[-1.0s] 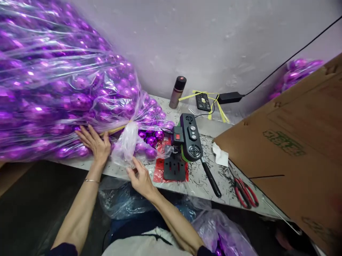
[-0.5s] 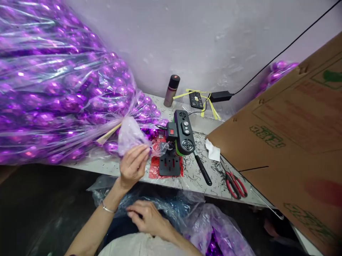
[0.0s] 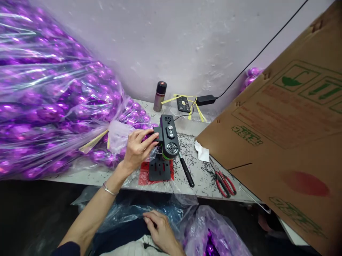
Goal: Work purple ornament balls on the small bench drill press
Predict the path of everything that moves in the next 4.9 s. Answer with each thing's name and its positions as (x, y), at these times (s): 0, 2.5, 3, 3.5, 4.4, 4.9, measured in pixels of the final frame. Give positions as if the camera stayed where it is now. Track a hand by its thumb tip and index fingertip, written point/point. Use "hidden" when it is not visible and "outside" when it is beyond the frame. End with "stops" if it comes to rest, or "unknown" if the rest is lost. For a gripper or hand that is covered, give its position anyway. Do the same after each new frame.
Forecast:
red-handled scissors: (222, 181) hidden hidden (181, 187) (170, 182) (169, 187)
left hand: (155, 143)/(158, 135) (159, 164)/(161, 164) (154, 165)/(156, 160) (155, 176)/(157, 174) (162, 164)/(166, 164) (160, 171)/(164, 172)

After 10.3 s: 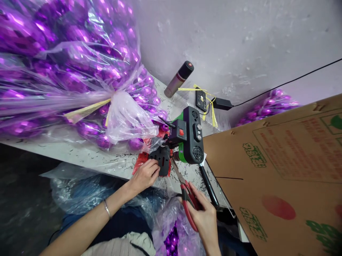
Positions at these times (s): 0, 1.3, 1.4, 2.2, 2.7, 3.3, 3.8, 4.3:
red-handled scissors: (185, 190) (184, 186) (187, 189) (185, 186) (193, 185) (193, 178) (201, 178) (193, 173)
right hand: (181, 198)/(187, 182) (181, 195)/(186, 180) (182, 195)/(186, 180) (185, 195)/(188, 180) (191, 189)/(190, 177) (195, 181)/(193, 168) (200, 180)/(196, 166) (198, 180)/(195, 167)

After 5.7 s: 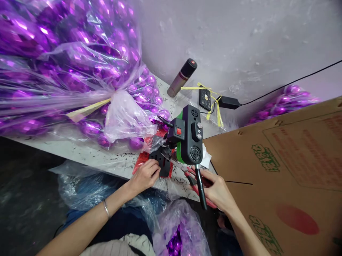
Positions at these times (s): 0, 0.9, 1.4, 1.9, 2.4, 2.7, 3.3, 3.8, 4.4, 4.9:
red-handled scissors: (192, 176) (198, 185) (194, 185) (190, 186) (194, 188) (191, 187) (186, 184) (191, 189) (186, 185) (189, 188)
right hand: (190, 185)/(190, 170) (198, 193)/(198, 177) (194, 191)/(192, 175) (193, 191)/(192, 175) (191, 194)/(192, 179) (188, 193)/(191, 180) stops

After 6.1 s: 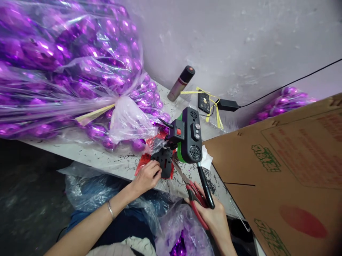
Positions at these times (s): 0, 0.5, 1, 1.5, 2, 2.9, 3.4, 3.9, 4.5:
right hand: (187, 194)/(189, 183) (192, 203)/(196, 187) (189, 196)/(189, 183) (189, 196)/(190, 184) (190, 195)/(190, 184) (193, 190)/(190, 177) (193, 188)/(191, 174) (194, 190)/(194, 175) (196, 190)/(195, 176)

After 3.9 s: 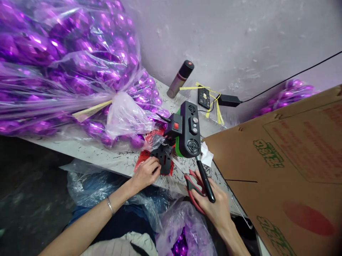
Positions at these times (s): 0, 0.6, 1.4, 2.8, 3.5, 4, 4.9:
red-handled scissors: (190, 182) (191, 183) (196, 185) (185, 181) (183, 175) (182, 175) (186, 181)
right hand: (194, 186)/(193, 172) (196, 187)/(195, 173) (195, 187)/(195, 175) (189, 184)/(187, 170) (189, 181)/(185, 166) (185, 182)/(182, 166) (190, 186)/(187, 170)

